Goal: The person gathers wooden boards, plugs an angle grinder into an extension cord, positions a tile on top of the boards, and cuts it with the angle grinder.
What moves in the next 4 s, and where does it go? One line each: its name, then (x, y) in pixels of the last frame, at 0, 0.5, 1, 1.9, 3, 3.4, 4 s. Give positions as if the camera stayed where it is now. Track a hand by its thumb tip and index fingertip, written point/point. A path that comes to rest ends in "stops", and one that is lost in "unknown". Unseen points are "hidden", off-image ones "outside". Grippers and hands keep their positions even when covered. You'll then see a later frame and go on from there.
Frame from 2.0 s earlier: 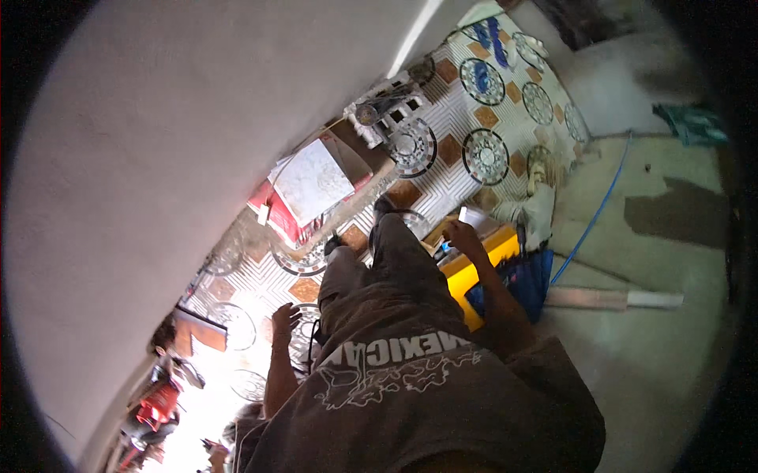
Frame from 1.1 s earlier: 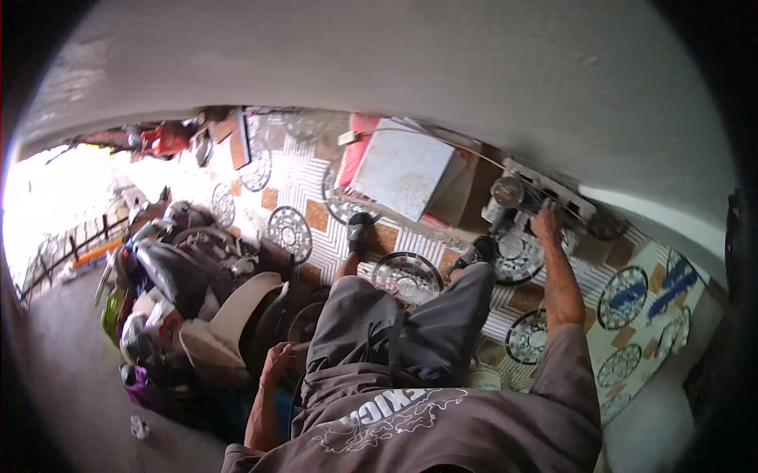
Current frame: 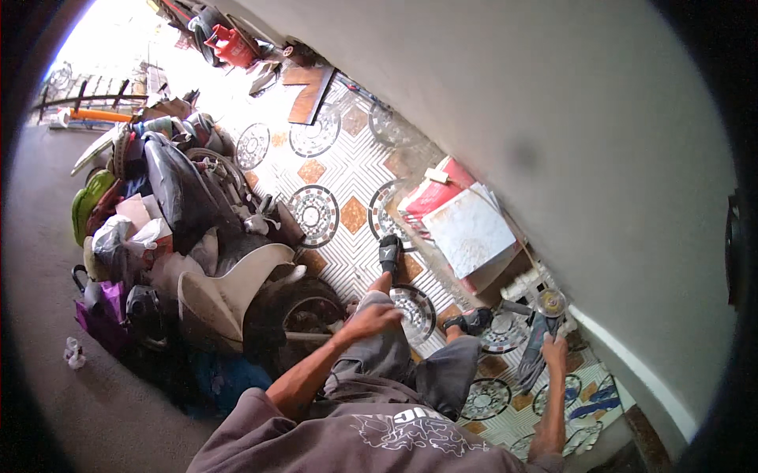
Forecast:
angle grinder with black cord: (541, 328) (310, 170) (181, 150) (157, 79) (167, 53) (162, 52) (154, 78)
left hand: (398, 313)/(399, 316) (317, 195)/(346, 204) (197, 154)/(208, 153) (170, 78)/(175, 79) (170, 54)/(180, 55) (162, 59)/(171, 54) (163, 83)/(164, 84)
right hand: (546, 334)/(552, 335) (329, 185)/(335, 193) (216, 129)/(227, 127) (191, 67)/(204, 66) (212, 2)/(218, 2) (180, 44)/(192, 46) (203, 22)/(207, 26)

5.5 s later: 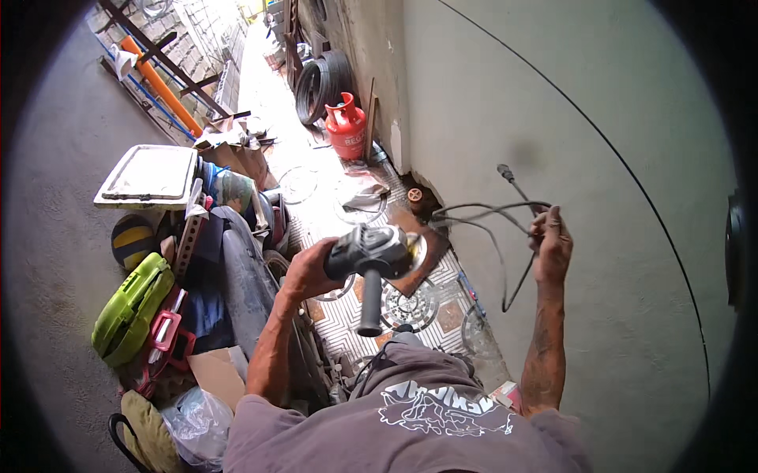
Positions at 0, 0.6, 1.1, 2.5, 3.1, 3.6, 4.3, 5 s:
angle grinder with black cord: (365, 252) (380, 227) (425, 222) (402, 243) (434, 273) (439, 287) (443, 298) (440, 297)
white power strip: hidden (506, 400) (506, 400) (506, 400) (506, 400) (508, 403) (498, 425) (509, 408)
left hand: (346, 274)/(339, 241) (380, 242)/(371, 214) (424, 235)/(422, 214) (402, 240)/(402, 236) (435, 267)/(432, 272) (440, 282)/(439, 284) (445, 297)/(444, 299) (443, 295)/(443, 299)
right hand: (550, 207)/(529, 207) (512, 297)/(520, 285) (521, 380)/(527, 372) (496, 425)/(490, 423) (499, 411)/(494, 413) (504, 398)/(500, 413) (493, 435)/(491, 438) (502, 399)/(507, 413)

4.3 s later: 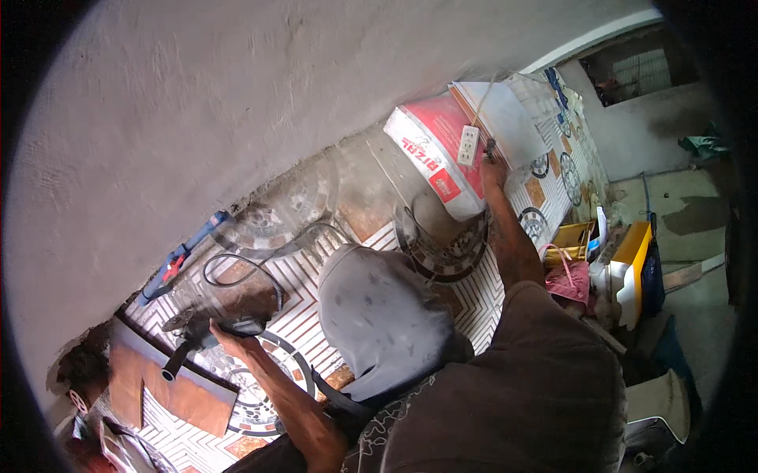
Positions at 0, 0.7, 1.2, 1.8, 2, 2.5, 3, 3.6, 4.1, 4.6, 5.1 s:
white power strip: (468, 144) (443, 124) (466, 138) (463, 139) (444, 130) (438, 124) (453, 129) (439, 136) (438, 128) stops
left hand: (211, 318)/(218, 311) (210, 323)/(219, 313) (218, 318)/(232, 329) (226, 319)/(228, 348) (225, 320)/(227, 349) (224, 332)/(218, 350) (369, 179)/(358, 166) (439, 156)/(430, 137) (426, 146)/(435, 117) stops
right hand: (486, 153)/(487, 154) (423, 142)/(451, 128) (472, 142)/(466, 141) (479, 158)/(486, 161) (477, 146)/(487, 141) (420, 135)/(447, 130) (465, 143)/(450, 136) (460, 152)/(447, 152) (451, 150)/(444, 163) (448, 148)/(447, 170) (442, 145)/(444, 166)

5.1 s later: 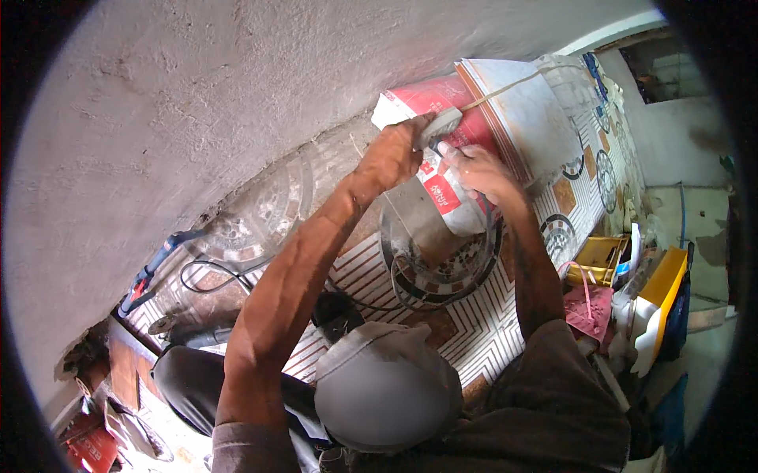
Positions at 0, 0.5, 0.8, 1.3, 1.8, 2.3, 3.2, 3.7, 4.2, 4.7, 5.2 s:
white power strip: (438, 127) (417, 109) (411, 101) stops
white marbled square tile: (522, 116) (522, 116) (522, 116) (522, 113) (524, 115) (521, 110) (592, 164) (291, 237) hidden (146, 434) (145, 388)
brown wooden boards: (130, 364) (130, 364) (130, 364) (130, 364) (130, 364) (130, 364) (130, 364) (130, 364) (130, 364) (130, 364) (200, 375)
left hand: (423, 150)/(434, 113) (406, 145)/(390, 100) (322, 172)/(313, 125) (246, 287)/(249, 257) (238, 338)/(238, 319) (241, 343)/(239, 324) (238, 332)/(236, 308) (108, 410)/(40, 354) (151, 456)/(135, 437) (161, 461)/(163, 455) (149, 408)/(156, 403)
right hand: (442, 146)/(447, 172) (416, 123)/(419, 129) (447, 119)/(449, 116) (541, 157)/(537, 180) (537, 141)/(534, 163) (537, 151)/(546, 167) (644, 201)/(636, 192) (537, 259)/(545, 180) (103, 442)/(96, 444) (138, 415)/(139, 405) (212, 381)/(205, 356)

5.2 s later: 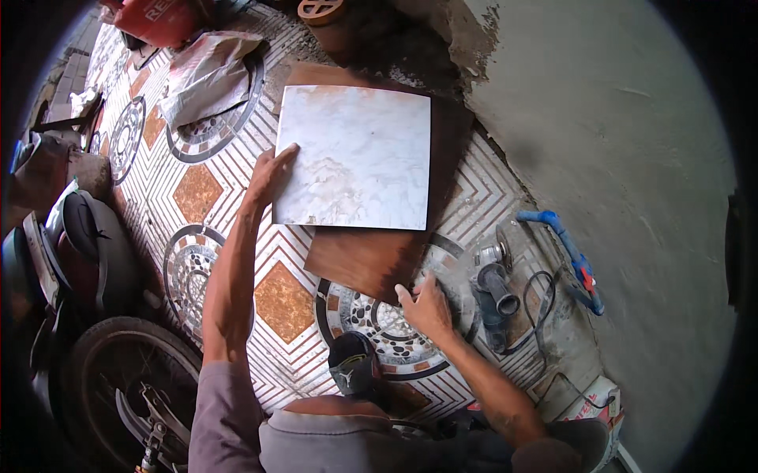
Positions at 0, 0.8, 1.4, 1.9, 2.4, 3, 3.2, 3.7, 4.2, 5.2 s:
white marbled square tile: (354, 158) (362, 157) (360, 160) (356, 167) (345, 147) (339, 148) (344, 148) (339, 161) (342, 136) (349, 136)
brown wooden boards: (377, 246) (374, 247) (373, 249) (379, 245) (379, 224) (381, 222) (384, 223) (377, 237) (381, 213) (387, 221)
left hand: (293, 146)/(297, 153) (311, 101)/(290, 101) (316, 99)/(318, 83) (293, 98)/(298, 81) (275, 107)/(249, 96) (265, 118)/(248, 110) (265, 123)/(251, 114) (256, 138)/(246, 123) (256, 115)/(249, 111) (282, 152)/(263, 153)
right hand: (400, 290)/(428, 273) (389, 307)/(426, 269) (404, 311)/(432, 273) (397, 307)/(420, 267) (422, 280)/(444, 241) (418, 281)/(427, 251) (425, 279)/(432, 250) (412, 299)/(415, 273) (409, 271)/(427, 236) (404, 296)/(415, 262)

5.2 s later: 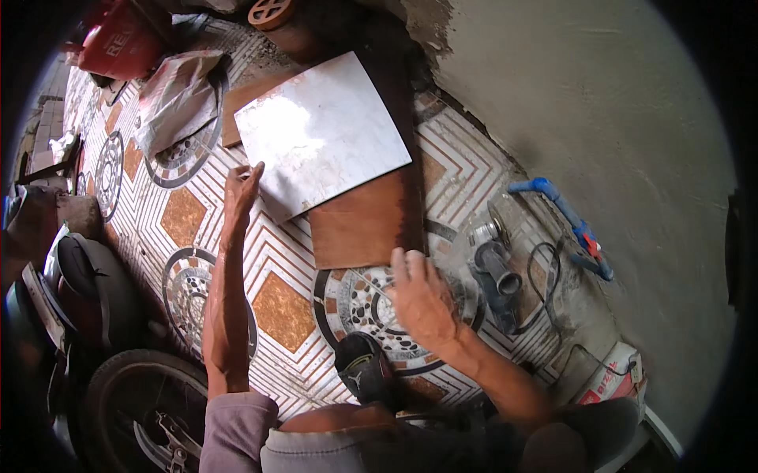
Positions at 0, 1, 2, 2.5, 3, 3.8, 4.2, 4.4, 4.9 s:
angle grinder with black cord: (494, 272) (494, 272) (483, 256) (446, 209) (353, 187) (347, 95) (340, 75) (349, 69) (343, 61)
left hand: (256, 163)/(239, 168) (266, 155)/(255, 149) (421, 274)/(420, 249) (411, 228)/(399, 183) (327, 206)/(315, 177) (368, 99)/(355, 107) (361, 77)/(352, 83) (367, 71)/(358, 73) (363, 64)/(352, 71)
right hand: (399, 290)/(404, 254) (530, 313)/(541, 293) (482, 295)/(490, 273) (449, 273)/(462, 248) (374, 253)/(389, 232) (341, 162)/(373, 145) (343, 144)/(374, 123) (347, 135)/(375, 118) (341, 127)/(374, 110)

